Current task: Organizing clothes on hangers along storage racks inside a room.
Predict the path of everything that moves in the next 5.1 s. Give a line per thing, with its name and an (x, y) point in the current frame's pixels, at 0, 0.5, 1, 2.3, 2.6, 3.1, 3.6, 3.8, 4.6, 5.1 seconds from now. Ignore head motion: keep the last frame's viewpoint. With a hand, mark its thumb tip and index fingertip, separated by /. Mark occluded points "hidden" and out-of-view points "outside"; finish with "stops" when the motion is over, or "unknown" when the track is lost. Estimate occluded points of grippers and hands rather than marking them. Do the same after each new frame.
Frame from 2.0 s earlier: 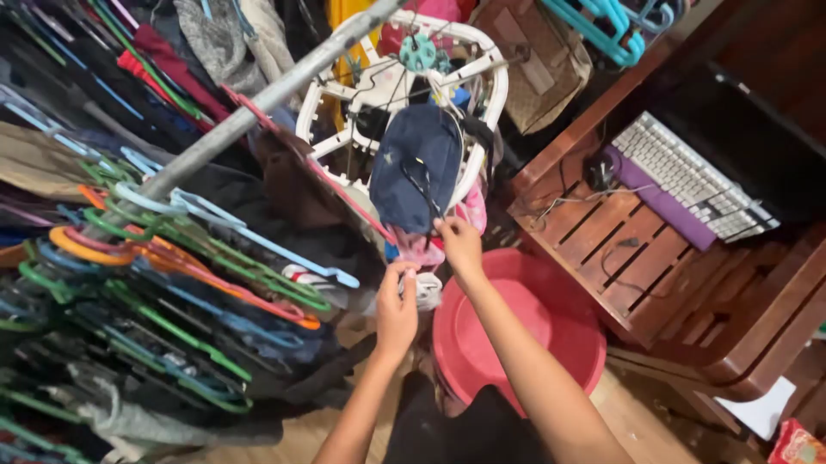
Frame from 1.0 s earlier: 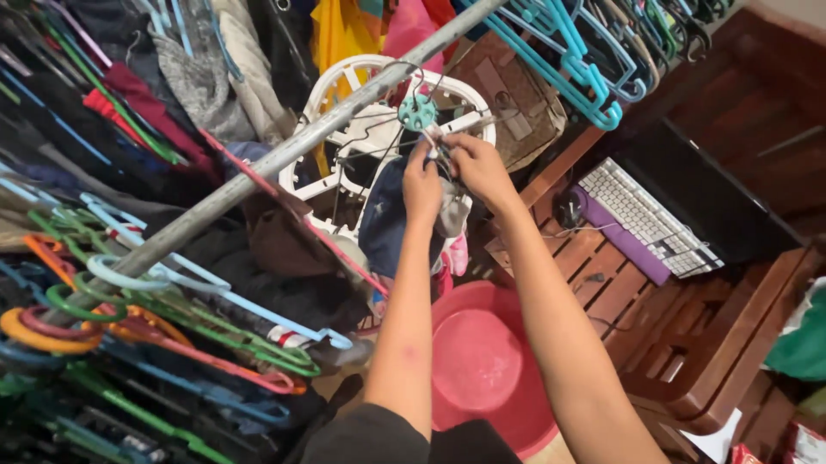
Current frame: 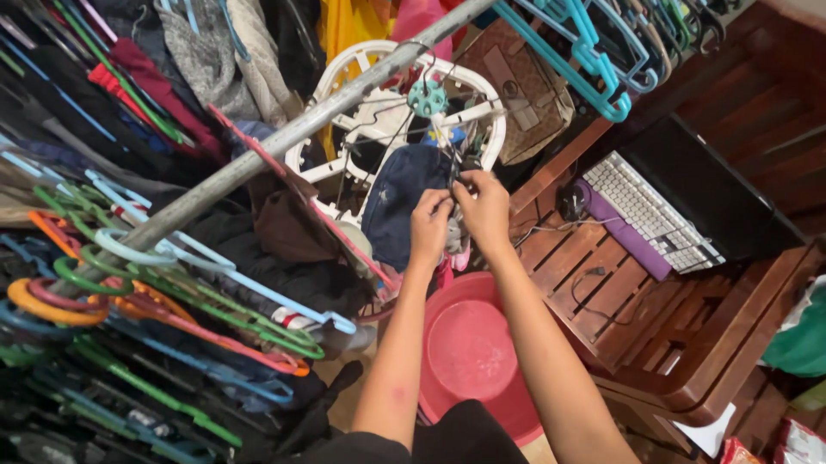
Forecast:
navy fabric pouch: (400, 200) (408, 210) (413, 227) outside outside outside outside outside outside outside
small grey cloth: (453, 235) (453, 273) (446, 333) outside outside outside outside outside outside outside
left hand: (449, 199)/(451, 195) (431, 245)/(444, 239) (443, 324)/(445, 312) outside outside outside outside outside outside outside
right hand: (456, 185)/(462, 178) (531, 279)/(541, 282) (435, 274)/(439, 283) outside outside outside outside outside outside outside

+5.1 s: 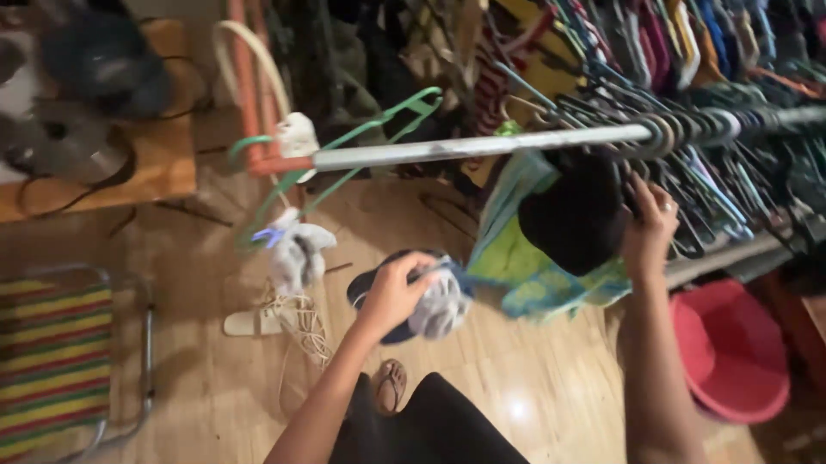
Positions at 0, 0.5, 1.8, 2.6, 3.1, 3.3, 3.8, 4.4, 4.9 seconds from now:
navy fabric pouch: (403, 294) (426, 216) (416, 225) (363, 220) (397, 224) (410, 247) (435, 289) (557, 375) (593, 335)
small grey cloth: (439, 302) (463, 233) (409, 235) (393, 232) (417, 219) hidden hidden hidden hidden
green hanger with grey socks: (342, 161) (342, 161) (342, 161) (335, 195) (382, 181) (388, 214) (468, 286) (590, 368) (621, 320)
lime green clothespin: (507, 129) (506, 120) (447, 188) hidden hidden hidden (470, 265) (600, 343) (651, 309)
hanger with green patterned shorts: (523, 251) (523, 252) (523, 252) (523, 252) (523, 252) (523, 252) (523, 252) (480, 256) (504, 259)
beige hanger with black cap: (574, 213) (569, 197) (569, 197) (569, 197) (569, 197) (569, 197) (569, 197) (538, 191) (489, 211)
left hand: (435, 276)/(433, 264) (451, 223)/(446, 214) (402, 214)/(399, 207) (379, 219)/(383, 209) (376, 207)/(370, 186) (369, 245)/(365, 255) (470, 300)/(470, 306) (578, 208)/(559, 205) (504, 229)/(493, 237)
right hand: (631, 209)/(639, 174) (506, 132)/(494, 134) (478, 227)/(470, 210) (397, 206)/(383, 184) (408, 186)/(404, 176) (415, 209)/(409, 196) (477, 329)/(474, 313) (620, 427)/(603, 418) (634, 367)/(617, 357)

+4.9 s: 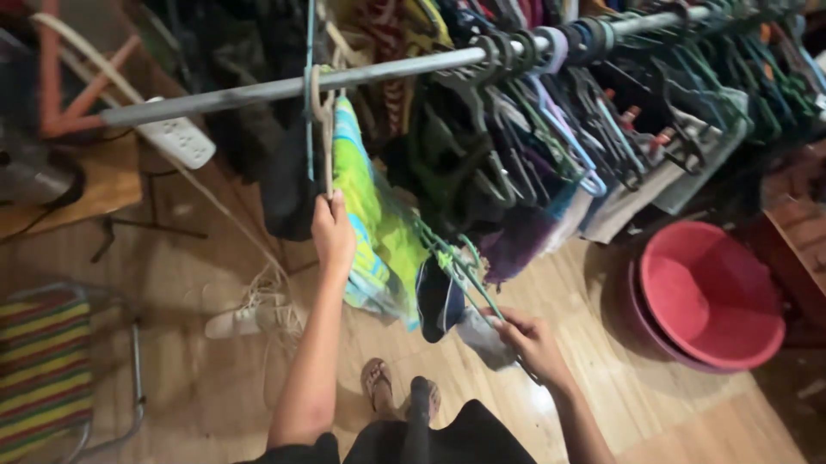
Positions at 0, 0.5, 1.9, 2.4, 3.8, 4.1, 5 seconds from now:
navy fabric pouch: (439, 296) (380, 288) (296, 188) (296, 188) hidden hidden hidden
green hanger with grey socks: (465, 277) (417, 271) (311, 203) stops
lime green clothespin: (445, 260) (394, 247) hidden hidden hidden hidden hidden
hanger with green patterned shorts: (368, 226) (295, 272) (283, 263) stops
beige hanger with black cap: (303, 174) (214, 227) (144, 254) stops
grey hanger with black garment: (439, 161) (439, 161) (439, 161) (424, 155) (342, 202) stops
black hanger with dark garment: hidden hidden hidden hidden (464, 157) (446, 162) (432, 169)
green hanger with purple garment: hidden hidden hidden hidden (578, 204) (578, 204) (488, 168)
left hand: (339, 193)/(339, 203) (253, 247)/(259, 263) (308, 265)/(280, 246) (418, 200)/(411, 151) (500, 162)/(478, 134) (467, 156)/(455, 151) (441, 160)/(423, 130)
right hand: (495, 327)/(482, 318) (443, 308)/(430, 303) (490, 198)/(526, 167) (474, 208)/(485, 186) (508, 207)/(544, 171) (462, 213)/(462, 185) (475, 167)/(478, 138)

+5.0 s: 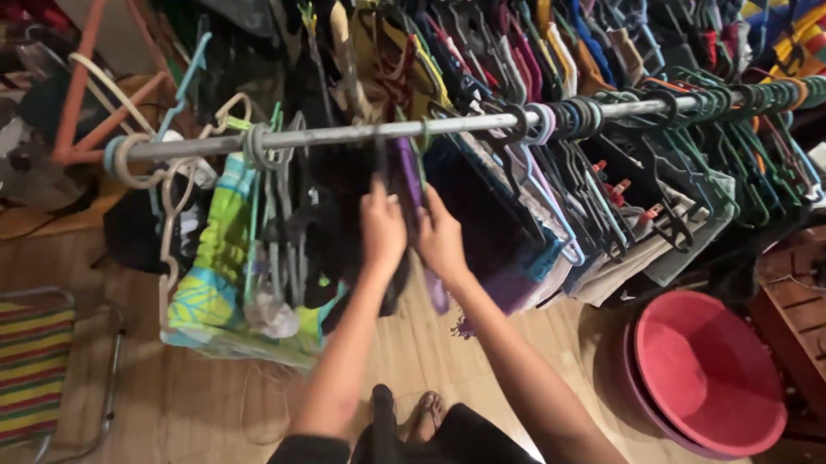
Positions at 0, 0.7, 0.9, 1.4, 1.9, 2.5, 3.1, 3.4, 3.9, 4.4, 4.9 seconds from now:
white round clip hanger: outside outside outside outside outside outside outside outside (811, 166) (824, 165) outside
black hanger with dark garment: (381, 206) (388, 197) (397, 232) (397, 232) (397, 232) hidden hidden hidden hidden hidden hidden
green hanger with purple garment: (419, 206) (425, 200) (424, 191) (451, 221) (451, 221) hidden hidden hidden hidden hidden hidden
lilac and blue hangers with clothes: (542, 206) (542, 206) (555, 222) (541, 213) (479, 221) (568, 208) stops
bunch of grey hangers with clothes: (581, 193) (581, 193) (581, 193) (581, 193) (568, 219) (587, 219) hidden hidden hidden hidden hidden
left hand: (393, 200)/(378, 172) (404, 208)/(388, 180) (450, 237)/(461, 217) (487, 237)/(477, 201) (497, 224)/(467, 204) (594, 229)/(596, 204) outside outside outside outside outside
right hand: (419, 207)/(424, 182) (437, 217)/(457, 186) (502, 220)/(534, 194) (554, 241)/(560, 225) (569, 243)/(576, 222) (599, 237)/(593, 226) outside outside outside outside (818, 184)/(815, 172)

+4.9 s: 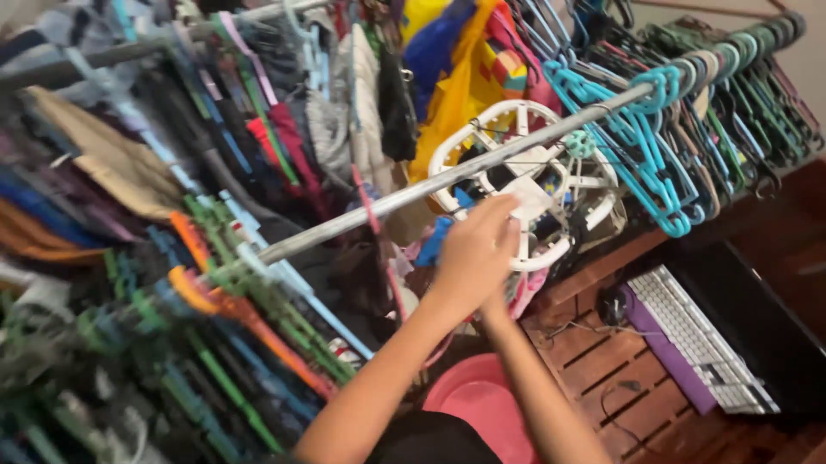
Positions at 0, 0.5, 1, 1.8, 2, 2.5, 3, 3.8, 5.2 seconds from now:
white round clip hanger: (523, 180) (475, 209) stops
pink hanger with brown cap: (381, 251) (351, 277) (411, 263) (348, 343) (348, 343) (348, 343) (371, 304) outside outside
light blue hanger with black garment: (310, 296) (310, 296) (310, 296) (317, 323) (332, 320) (297, 355) (241, 373) stops
dark green hanger with dark garment: hidden (196, 343) (196, 343) (234, 372) (248, 355) (218, 368) (183, 395) (219, 379) (219, 379)
left hand: (516, 226)/(514, 201) (300, 357)/(247, 321) (284, 368)/(229, 341) (294, 382)/(275, 338) (322, 382)/(297, 340) (280, 390)/(228, 342) (277, 415)/(237, 376) outside outside
right hand: (470, 256)/(473, 232) (365, 307)/(374, 265) (447, 276)/(455, 236) (320, 375)/(316, 351) (343, 369)/(343, 346) (351, 361)/(348, 332) (420, 282)/(422, 270) outside outside

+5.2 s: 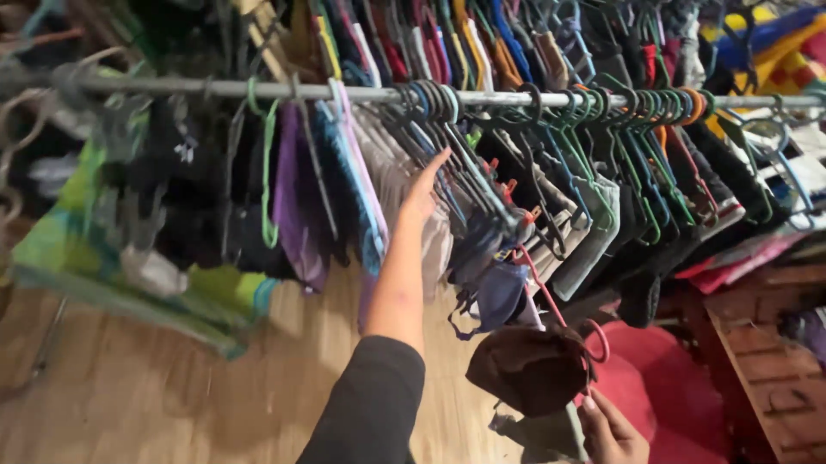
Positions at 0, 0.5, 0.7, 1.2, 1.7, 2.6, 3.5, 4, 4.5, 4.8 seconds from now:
pink hanger with brown cap: (532, 361) (506, 387) (529, 400) (409, 224) (395, 193) hidden hidden hidden hidden hidden
green hanger with purple garment: (277, 180) (277, 180) (277, 180) (259, 174) (294, 204) hidden hidden hidden hidden hidden
lilac and blue hangers with clothes: (355, 180) (355, 180) (324, 164) (277, 169) (312, 205) hidden hidden hidden hidden hidden
bunch of grey hangers with clothes: (452, 180) (412, 183) (377, 187) (322, 192) (356, 197) hidden hidden hidden hidden hidden
red plastic basin: (652, 393) (652, 393) (652, 393) (652, 393) (652, 393) (652, 393) (613, 431) outside outside outside
maroon laundry basket: (716, 289) (716, 289) (716, 289) (716, 289) (716, 289) (716, 289) (557, 297) (575, 348) (634, 391) (658, 419)
left hand: (446, 153)/(446, 159) (437, 176)/(433, 172) (391, 179)/(387, 185) (338, 186)/(335, 189) (403, 220)/(387, 181) (660, 362)/(663, 365) (533, 313)/(531, 315) (522, 392)/(522, 388) (549, 460)/(547, 449) outside
right hand: (590, 404)/(591, 394) (606, 422)/(594, 410) (633, 440)/(615, 428) (457, 246)/(452, 239) (409, 205)/(408, 197) (627, 368)/(617, 361) (559, 451)/(543, 444) outside outside outside

